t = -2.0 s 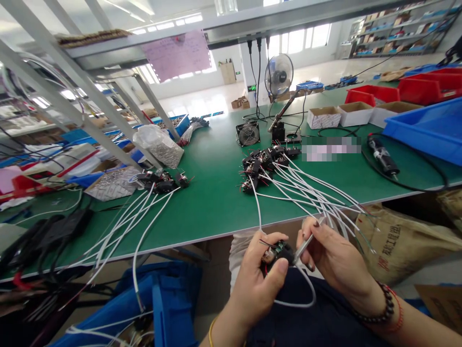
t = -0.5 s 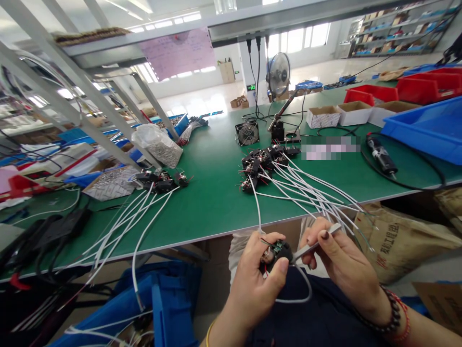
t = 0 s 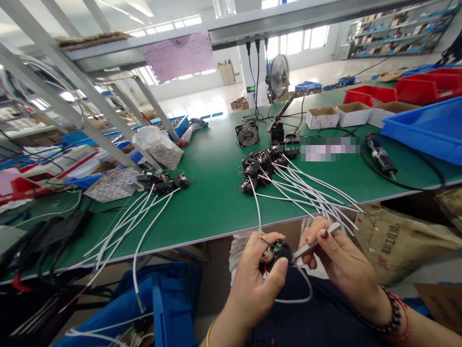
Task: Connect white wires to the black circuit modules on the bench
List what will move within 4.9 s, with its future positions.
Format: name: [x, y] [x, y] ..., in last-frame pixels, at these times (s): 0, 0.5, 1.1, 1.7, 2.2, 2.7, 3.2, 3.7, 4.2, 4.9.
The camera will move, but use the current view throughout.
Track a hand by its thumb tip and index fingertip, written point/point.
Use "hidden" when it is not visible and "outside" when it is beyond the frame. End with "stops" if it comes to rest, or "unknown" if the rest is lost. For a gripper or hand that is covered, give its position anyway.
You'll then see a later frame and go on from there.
flat metal wrench: [316, 243] [315, 244] [314, 245] [336, 238] [350, 233] [351, 244] [322, 265] [304, 237] [301, 241] [313, 233]
black circuit module with white wire: [276, 254] [277, 255] [275, 256] [152, 177] [170, 176] stops
black circuit module with white wire: hidden hidden hidden hidden [253, 170] [277, 228] [275, 244] [279, 249] [282, 249] [277, 248]
left hand: [285, 258]/[285, 240] [284, 259]/[285, 242] [285, 260]/[286, 242] [166, 175]/[158, 171] [253, 177]/[253, 162] [287, 231]/[285, 214] [279, 236]/[280, 225] [281, 245]/[287, 233] stops

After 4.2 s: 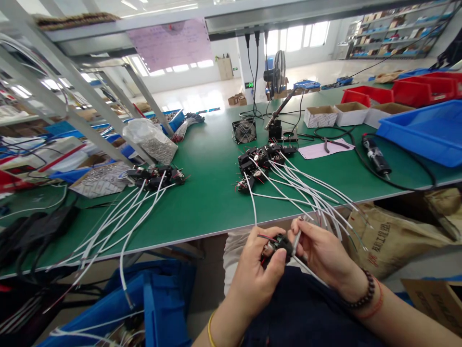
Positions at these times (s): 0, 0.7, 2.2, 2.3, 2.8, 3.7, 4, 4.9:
flat metal wrench: [297, 241] [309, 233] [315, 248] [312, 257] [309, 244] [310, 240] [311, 242] [306, 241]
left hand: [279, 247]/[283, 234] [277, 245]/[280, 234] [275, 248]/[278, 236] [275, 248]/[277, 236] [278, 254]/[280, 240] [279, 253]/[283, 239] [279, 254]/[284, 241] [280, 257]/[283, 242]
right hand: [302, 219]/[298, 238] [308, 218]/[302, 234] [314, 243]/[303, 256] [308, 253]/[299, 262] [312, 232]/[301, 249] [313, 226]/[303, 247] [315, 228]/[303, 249] [311, 227]/[300, 247]

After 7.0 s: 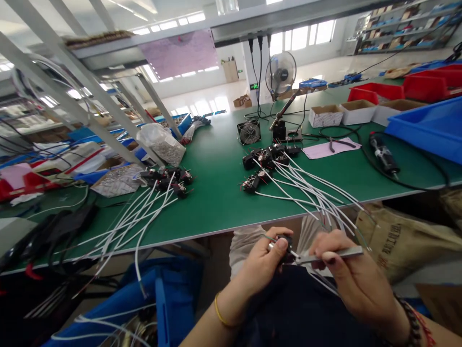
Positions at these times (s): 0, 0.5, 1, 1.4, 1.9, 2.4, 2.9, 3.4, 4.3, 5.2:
flat metal wrench: [329, 255] [318, 263] [305, 250] [319, 271] [323, 272] [323, 268] [329, 246] [310, 243] [321, 246] [320, 246]
black circuit module with white wire: [282, 248] [280, 250] [287, 260] [279, 255] [280, 255] [279, 255] [280, 256] [283, 259] stops
left hand: [287, 240]/[291, 234] [286, 253]/[286, 233] [289, 261]/[293, 239] [285, 257]/[286, 237] [286, 257]/[287, 238] [285, 257]/[285, 237] [285, 257]/[286, 237] [288, 262]/[291, 243] stops
right hand: [331, 250]/[320, 264] [312, 265]/[306, 270] [308, 226]/[304, 246] [314, 261]/[306, 269] [319, 267]/[310, 274] [317, 265]/[309, 272] [328, 239]/[317, 252] [314, 223]/[308, 244] [323, 234]/[314, 253] [321, 231]/[313, 251]

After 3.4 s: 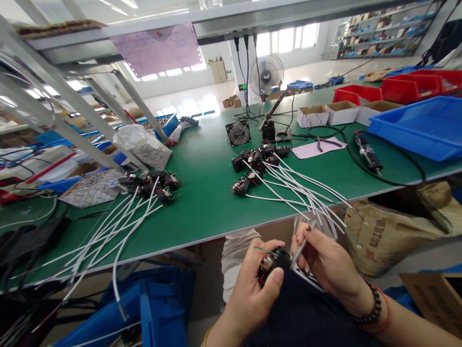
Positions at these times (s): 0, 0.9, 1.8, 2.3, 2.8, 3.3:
flat metal wrench: [302, 246] [313, 249] stops
right hand: [305, 225]/[301, 246] [315, 237]/[307, 257] [313, 234]/[305, 254] stops

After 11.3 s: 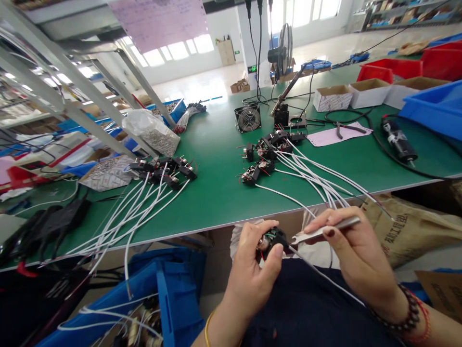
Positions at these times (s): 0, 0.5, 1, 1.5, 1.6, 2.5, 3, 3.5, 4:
flat metal wrench: [325, 230] [313, 234] [303, 243] [319, 260] [309, 266] [307, 256] [303, 252] [319, 227] [314, 245]
black circuit module with white wire: [274, 243] [277, 249] [283, 254] [271, 244] [272, 241] [271, 240] [271, 238] [272, 246] [274, 249]
left hand: [279, 246]/[280, 227] [282, 251]/[284, 231] [289, 265]/[292, 237] [278, 244]/[276, 228] [277, 242]/[275, 227] [276, 239]/[272, 224] [276, 238]/[272, 225] [276, 249]/[279, 231] [279, 253]/[282, 233]
right hand: [321, 228]/[322, 231] [315, 223]/[312, 231] [302, 226]/[300, 234] [314, 262]/[313, 262] [308, 265]/[302, 267] [307, 260]/[301, 260] [305, 262]/[290, 262] [318, 223]/[315, 227] [313, 235]/[308, 238]

